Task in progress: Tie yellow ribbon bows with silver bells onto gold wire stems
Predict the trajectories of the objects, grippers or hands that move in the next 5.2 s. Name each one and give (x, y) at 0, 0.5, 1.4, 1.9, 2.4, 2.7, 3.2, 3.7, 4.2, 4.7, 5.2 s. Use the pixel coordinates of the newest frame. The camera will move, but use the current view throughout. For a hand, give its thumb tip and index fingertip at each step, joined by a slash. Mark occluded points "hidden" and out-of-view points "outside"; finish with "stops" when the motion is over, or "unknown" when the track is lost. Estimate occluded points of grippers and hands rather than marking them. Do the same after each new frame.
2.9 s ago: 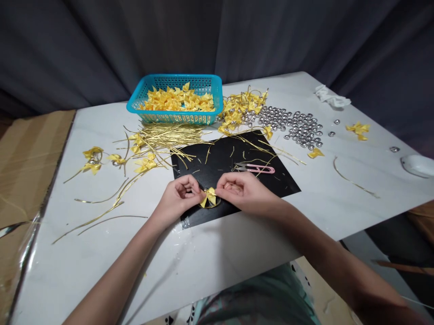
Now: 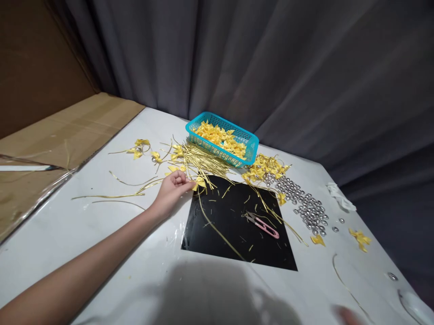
yellow ribbon bow with gold wire: (199, 183) (190, 173) (216, 202) (217, 207) (217, 210) (217, 211) stops
left hand: (198, 184)/(186, 182) (189, 174)/(176, 176) (213, 200)/(197, 196) (214, 205)/(198, 199) (215, 208)/(200, 201) (215, 209)/(201, 202) (214, 209)/(202, 202) (215, 210)/(201, 202) (214, 211)/(199, 204) (215, 212)/(201, 203) (214, 212)/(207, 204)

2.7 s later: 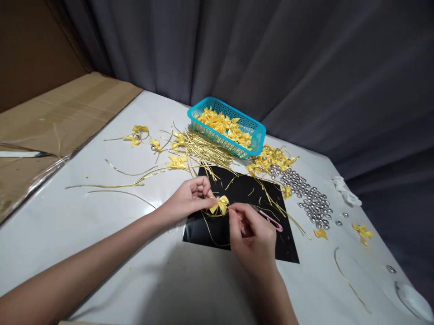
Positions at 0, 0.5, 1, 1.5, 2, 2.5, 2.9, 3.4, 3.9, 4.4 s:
left hand: (219, 202)/(204, 195) (218, 203)/(205, 195) (220, 203)/(205, 195) (219, 205)/(202, 196) (219, 206)/(204, 196) (219, 205)/(210, 197) (218, 206)/(218, 203) stops

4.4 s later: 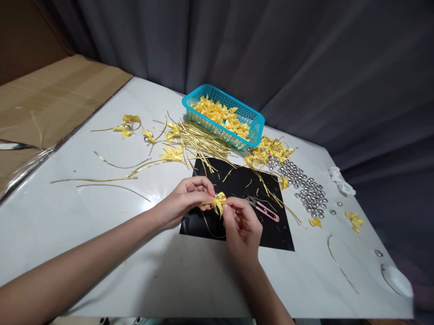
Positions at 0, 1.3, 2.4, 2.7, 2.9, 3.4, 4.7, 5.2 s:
left hand: (216, 198)/(212, 196) (218, 199)/(216, 198) (220, 198)/(215, 196) (220, 199)/(216, 198) (220, 197)/(215, 196) (218, 195)/(218, 196) (220, 195)/(215, 188) (220, 192)/(215, 187)
right hand: (226, 206)/(220, 207) (226, 206)/(222, 207) (226, 204)/(221, 203) (226, 205)/(222, 205) (225, 204)/(222, 202) (223, 204)/(221, 202) (226, 203)/(228, 203) (226, 202)/(222, 198)

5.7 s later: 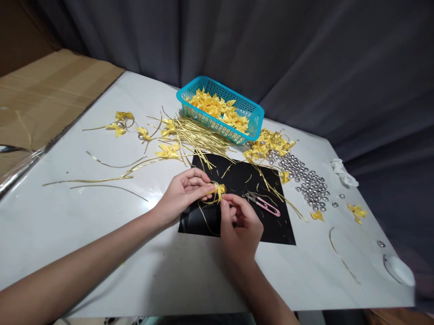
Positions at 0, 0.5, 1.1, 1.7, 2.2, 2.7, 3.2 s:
yellow ribbon bow with gold wire: (218, 190) (217, 191) (212, 193) (213, 192) (213, 195) (208, 198) (209, 197)
left hand: (216, 187)/(209, 184) (215, 184)/(209, 183) (211, 186)/(205, 182) (212, 186)/(206, 184) (215, 195)/(199, 188) (214, 199)/(203, 195) (214, 198)/(203, 195)
right hand: (226, 200)/(221, 197) (228, 199)/(222, 196) (222, 201)/(216, 198) (224, 201)/(217, 198) (220, 202)/(215, 199) (218, 193)/(214, 195) (219, 191)/(217, 191)

